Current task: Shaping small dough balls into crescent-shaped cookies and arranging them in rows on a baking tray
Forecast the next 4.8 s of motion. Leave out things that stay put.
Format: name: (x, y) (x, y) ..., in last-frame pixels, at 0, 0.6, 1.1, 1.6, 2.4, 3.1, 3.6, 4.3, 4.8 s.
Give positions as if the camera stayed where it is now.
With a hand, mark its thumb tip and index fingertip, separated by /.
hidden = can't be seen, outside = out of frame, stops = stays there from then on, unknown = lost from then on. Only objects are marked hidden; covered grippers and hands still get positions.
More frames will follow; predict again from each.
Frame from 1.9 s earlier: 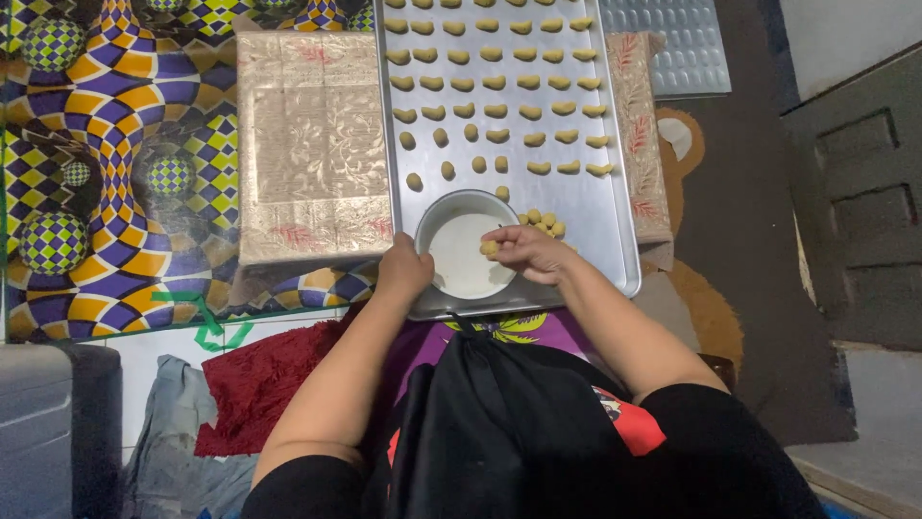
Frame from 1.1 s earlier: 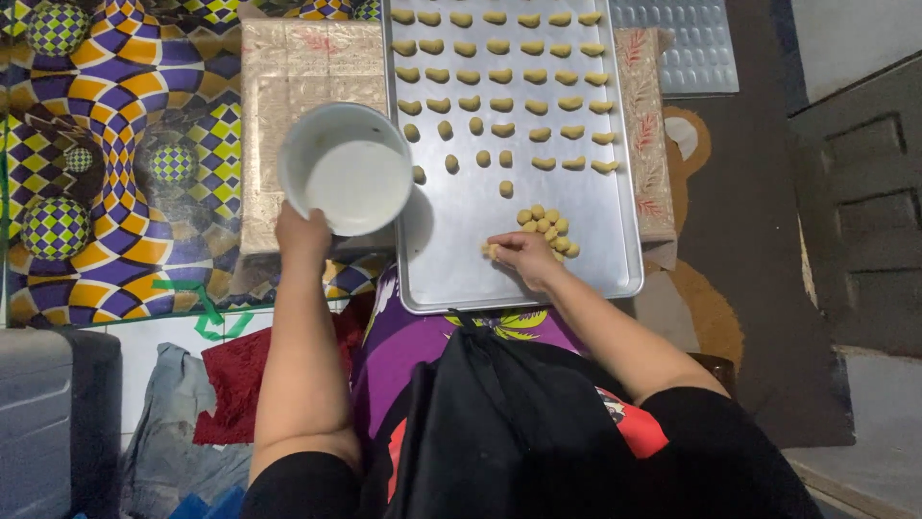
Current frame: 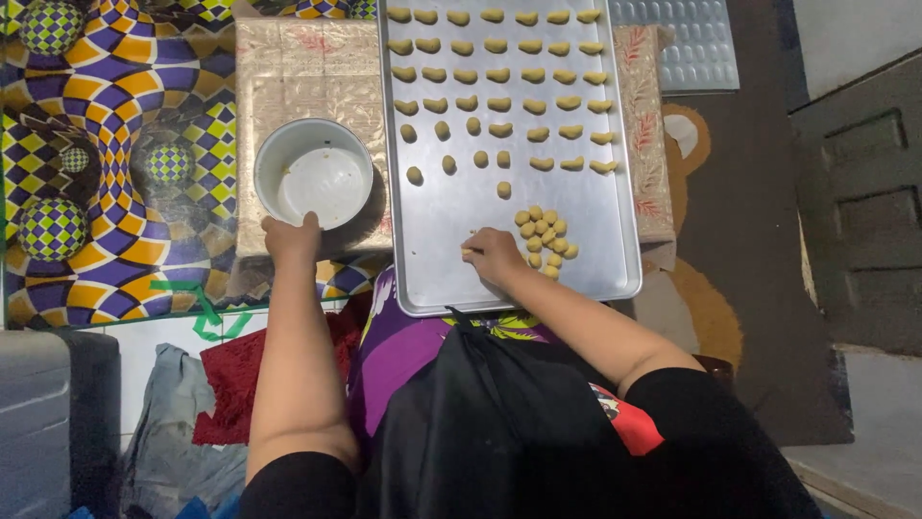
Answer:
left hand: (309, 215)/(269, 219) (383, 218)/(350, 182) (429, 225)/(407, 209) (447, 214)/(487, 218) (421, 223)/(472, 208) (458, 223)/(521, 240) (464, 236)/(476, 237) (451, 215)/(490, 222) (437, 223)/(487, 225)
right hand: (466, 255)/(463, 246) (459, 241)/(468, 227) (461, 260)/(463, 256) (459, 260)/(452, 262) (456, 284)/(469, 212) (472, 267)/(500, 195) (535, 250)/(538, 231) (538, 244)/(538, 239) (478, 283)/(478, 255)

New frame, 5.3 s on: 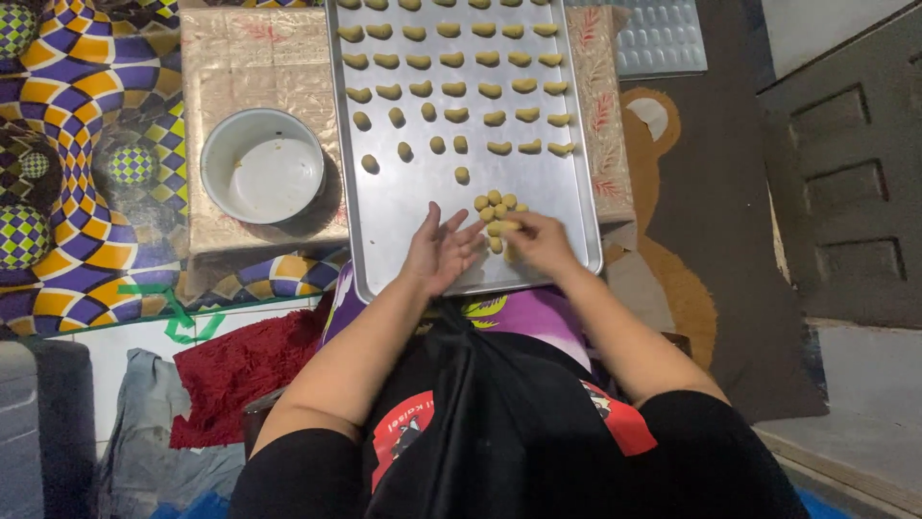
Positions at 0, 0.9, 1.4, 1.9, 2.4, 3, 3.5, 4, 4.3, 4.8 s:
rough lump of dough: (510, 225) (558, 242) stops
left hand: (425, 199)/(460, 211) (422, 232)/(414, 222) (398, 225)/(391, 219) (416, 224)/(410, 217) (432, 219)/(424, 210) (468, 187)/(467, 167) (393, 171)/(385, 146) (373, 167)/(366, 157) (411, 176)/(401, 139) (454, 201)/(453, 180)
right hand: (506, 236)/(507, 216) (447, 255)/(451, 258) (431, 285)/(439, 283) (555, 247)/(540, 241) (515, 206)/(511, 191) (499, 189)/(496, 181) (445, 162)/(446, 136) (436, 172)/(439, 150) (458, 164)/(460, 146) (455, 191)/(457, 181)

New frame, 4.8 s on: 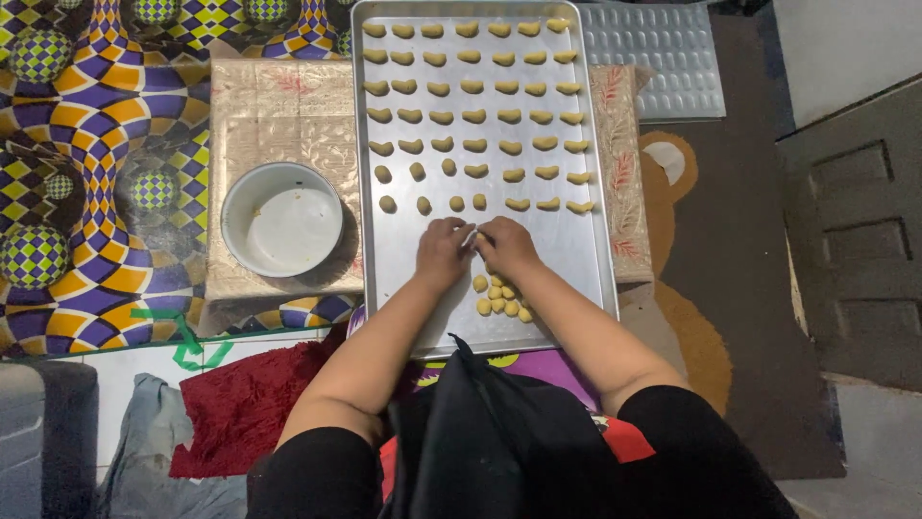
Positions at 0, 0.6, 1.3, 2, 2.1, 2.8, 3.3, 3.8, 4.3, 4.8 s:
small yellow dough ball: hidden (491, 258) (490, 261) (516, 228) stops
small yellow dough ball: hidden hidden hidden (525, 266) (525, 261) (547, 229) stops
small yellow dough ball: hidden hidden hidden hidden hidden hidden hidden (498, 276) (490, 284) (463, 237)
small yellow dough ball: hidden hidden hidden hidden hidden hidden hidden hidden (526, 286) (500, 265)
left hand: (473, 249)/(473, 229) (482, 252)/(476, 221) (474, 286)/(476, 270) (483, 276)/(482, 269) (484, 277)/(485, 269) (505, 276)/(506, 252) (485, 277)/(480, 255) (491, 287)/(487, 256) (491, 293)/(489, 279) (465, 241)/(458, 228)
right hand: (474, 241)/(476, 230) (523, 231)/(520, 220) (488, 272)/(491, 258) (521, 275)/(524, 263) (520, 270)/(523, 257) (507, 262)/(505, 250) (559, 225)/(562, 213) (531, 255)/(539, 244) (521, 295)/(525, 280) (498, 274)/(500, 259)

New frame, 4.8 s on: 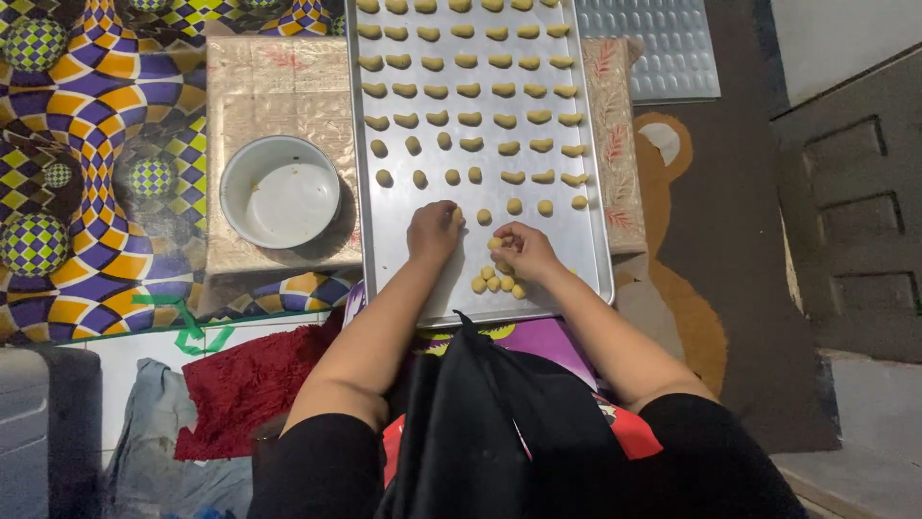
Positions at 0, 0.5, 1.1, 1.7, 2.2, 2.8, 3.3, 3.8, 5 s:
small yellow dough ball: (496, 244) hidden hidden (416, 217) stops
small yellow dough ball: hidden hidden hidden hidden (474, 282) (491, 233) (484, 240) stops
left hand: (460, 220)/(453, 208) (474, 249)/(479, 221) (441, 235)/(426, 201) (394, 224)/(386, 214) (388, 228)/(372, 207) (468, 277)/(470, 266) (460, 247)/(461, 239) (460, 255)/(460, 240) (457, 258)/(456, 250)
right hand: (493, 253)/(495, 238) (478, 239)/(482, 221) (478, 236)/(481, 231) (481, 263)/(481, 248) (478, 292)/(477, 278) (482, 243)/(490, 229) (478, 263)/(489, 248) (479, 245)/(485, 236) (511, 253)/(512, 237)

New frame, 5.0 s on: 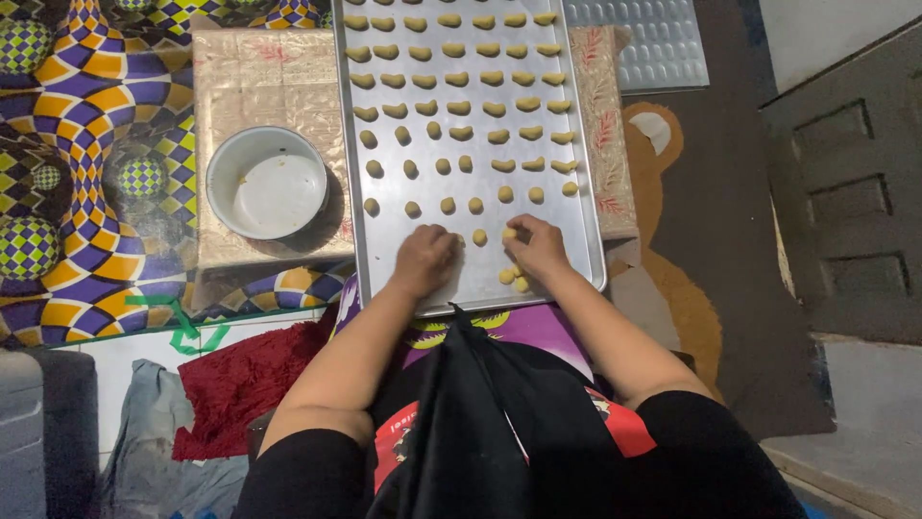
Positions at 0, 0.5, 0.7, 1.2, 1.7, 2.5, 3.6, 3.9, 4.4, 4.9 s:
small yellow dough ball: hidden hidden hidden (526, 261) (535, 224) stops
small yellow dough ball: (506, 275) (506, 275) (506, 275) (494, 273) (482, 270) hidden (378, 239) hidden hidden hidden
left hand: (453, 250)/(452, 242) (425, 243)/(414, 230) (444, 250)/(439, 227) (504, 282)/(506, 274) (480, 277)/(479, 264) (385, 246)/(374, 240) (417, 249)/(419, 238) (409, 252)/(405, 229) (405, 257)/(406, 237) (411, 247)/(415, 234)
right hand: (508, 244)/(508, 228) (504, 240)/(512, 222) (509, 267)/(521, 254) (526, 268)/(521, 252) (540, 230)/(541, 209) (554, 217)/(566, 199) (445, 255)/(441, 237) (511, 236)/(511, 227) (527, 236)/(526, 227) (555, 222)/(559, 207)

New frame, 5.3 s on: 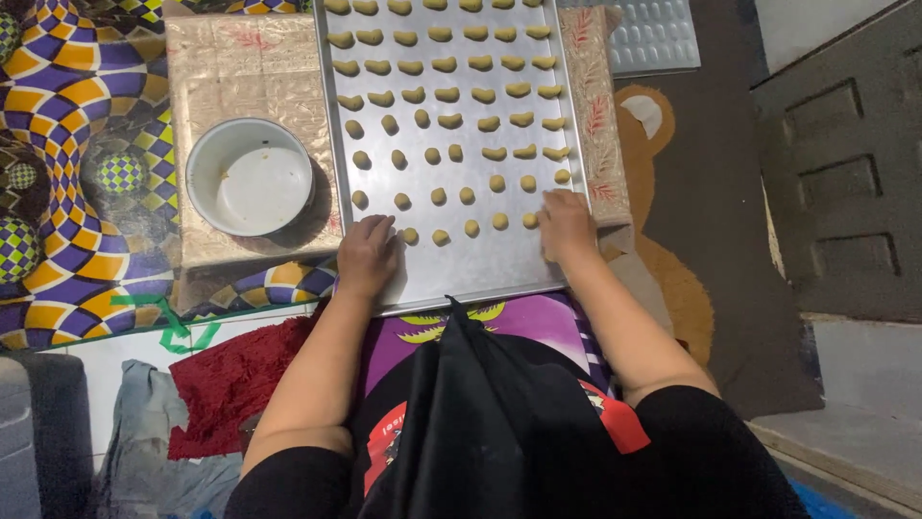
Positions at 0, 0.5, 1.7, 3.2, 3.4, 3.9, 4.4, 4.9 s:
small yellow dough ball: (562, 176) (562, 176) (562, 176) (563, 179) (537, 195) (455, 244) hidden hidden
left hand: (395, 235)/(394, 219) (392, 235)/(391, 220) (389, 233)/(385, 219) (408, 252)/(406, 224) (415, 249)/(412, 222) (427, 190)/(468, 200) (382, 197)/(460, 196) (426, 217)/(497, 232)
right hand: (540, 215)/(544, 198) (494, 240)/(498, 230) (467, 200)/(462, 182) (553, 196)/(552, 183) (548, 186)/(563, 173) (451, 250)/(457, 234) (428, 306)/(432, 223) (453, 246)/(480, 164)

